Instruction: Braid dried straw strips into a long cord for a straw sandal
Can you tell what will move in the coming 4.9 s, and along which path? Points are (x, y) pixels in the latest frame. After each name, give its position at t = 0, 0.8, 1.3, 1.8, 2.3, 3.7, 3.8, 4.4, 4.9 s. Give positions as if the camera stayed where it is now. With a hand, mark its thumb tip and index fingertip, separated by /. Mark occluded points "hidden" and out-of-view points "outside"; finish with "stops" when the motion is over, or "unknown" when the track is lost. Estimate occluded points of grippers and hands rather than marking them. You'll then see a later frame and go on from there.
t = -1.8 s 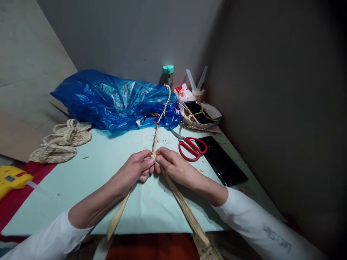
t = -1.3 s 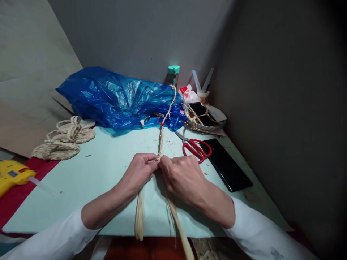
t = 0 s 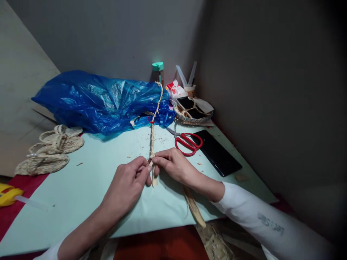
left hand: (153, 167)/(150, 178) (157, 158)/(156, 159) (156, 162)/(150, 170) (154, 164)/(151, 170) (151, 166)/(147, 167) (152, 182)/(157, 180) (151, 184)/(157, 184) (153, 162)/(153, 163) (154, 162)/(150, 168)
right hand: (154, 160)/(158, 172) (153, 159)/(153, 167) (161, 166)/(165, 175) (157, 186)/(152, 181) unknown

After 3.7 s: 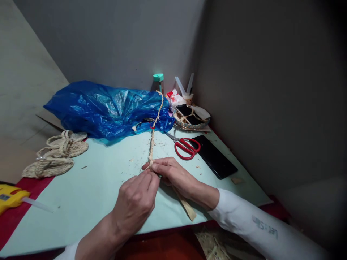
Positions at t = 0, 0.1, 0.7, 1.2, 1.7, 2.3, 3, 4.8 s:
left hand: (154, 183)/(158, 182) (153, 185)/(158, 185) (155, 165)/(154, 166) (156, 165)/(152, 171) (155, 165)/(150, 172) (154, 162)/(148, 172) stops
right hand: (151, 167)/(143, 171) (150, 166)/(145, 173) (153, 169)/(153, 182) (153, 165)/(157, 180) (154, 173)/(160, 179) (191, 115)/(187, 116) (151, 110)/(147, 114) (161, 108)/(155, 108)

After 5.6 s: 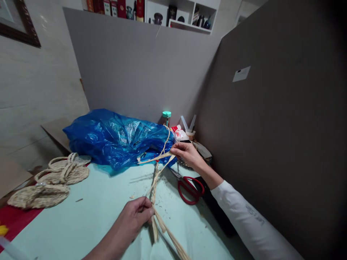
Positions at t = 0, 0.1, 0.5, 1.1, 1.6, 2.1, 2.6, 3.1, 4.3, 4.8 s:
dried straw strip: (163, 157) (162, 158) (219, 218) hidden hidden hidden hidden hidden hidden hidden
right hand: (171, 150)/(172, 154) (170, 150)/(172, 153) (191, 165)/(181, 171) (153, 149)/(151, 151) (151, 147)/(152, 145) (150, 149)/(150, 144) (151, 147)/(152, 143) (149, 147)/(150, 142) (151, 146)/(151, 143) (145, 150)/(146, 146)

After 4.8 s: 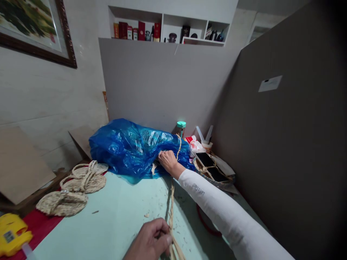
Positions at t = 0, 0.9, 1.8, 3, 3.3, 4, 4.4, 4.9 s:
braided straw cord: (172, 202) (171, 204) (171, 205) (171, 209) (171, 210) (171, 204) (173, 206) (171, 203)
wide dried straw strip: hidden hidden hidden (151, 155) (162, 147) (215, 132) (241, 182) (241, 183)
tapered dried straw strip: hidden (171, 156) (156, 144) (153, 153) (168, 159) (226, 163) (192, 154) (161, 147)
right hand: (159, 162)/(160, 157) (183, 156)/(181, 158) (165, 152)/(166, 150) (171, 167)/(171, 167) (180, 161)/(178, 156) (222, 163)/(227, 170) (247, 179)/(248, 182) (168, 153)/(165, 147)

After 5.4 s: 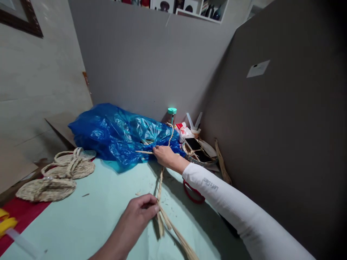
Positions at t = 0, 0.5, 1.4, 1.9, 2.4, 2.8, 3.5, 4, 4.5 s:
braided straw cord: (160, 186) (161, 176) (165, 180) (165, 185) (165, 183) stops
tapered dried straw strip: (150, 152) (174, 188) (166, 202) (166, 201) (161, 199) (161, 202) (164, 209) (165, 211) (165, 214)
left hand: (163, 204)/(159, 211) (165, 207)/(160, 202) (165, 211)/(163, 209) (165, 209)/(164, 208) (165, 209)/(164, 210) (164, 209)/(162, 213) (164, 205)/(159, 215) stops
right hand: (157, 154)/(155, 154) (169, 184)/(160, 199) (163, 204)/(163, 203) (165, 205)/(169, 203) (163, 202)/(165, 205) (165, 206)/(166, 205) (168, 211)/(171, 211) (166, 209)/(170, 211) (166, 222)/(171, 215)

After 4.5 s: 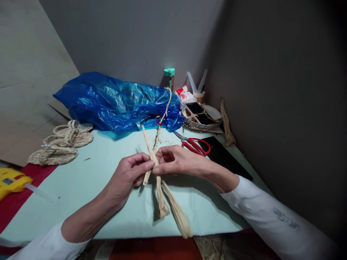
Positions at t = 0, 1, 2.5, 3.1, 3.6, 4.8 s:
tapered dried straw strip: (156, 168) (157, 165) (150, 163) (156, 160) (155, 162) (166, 146)
left hand: (156, 162)/(152, 168) (156, 162)/(157, 164) (155, 165)/(157, 162) (155, 164)/(155, 165) (156, 165)/(155, 165) (159, 167)/(155, 170)
right hand: (155, 173)/(162, 168) (160, 179)/(168, 173) (155, 166)/(155, 159) (164, 161)/(164, 161) (158, 169)/(165, 169) (171, 144)/(182, 150)

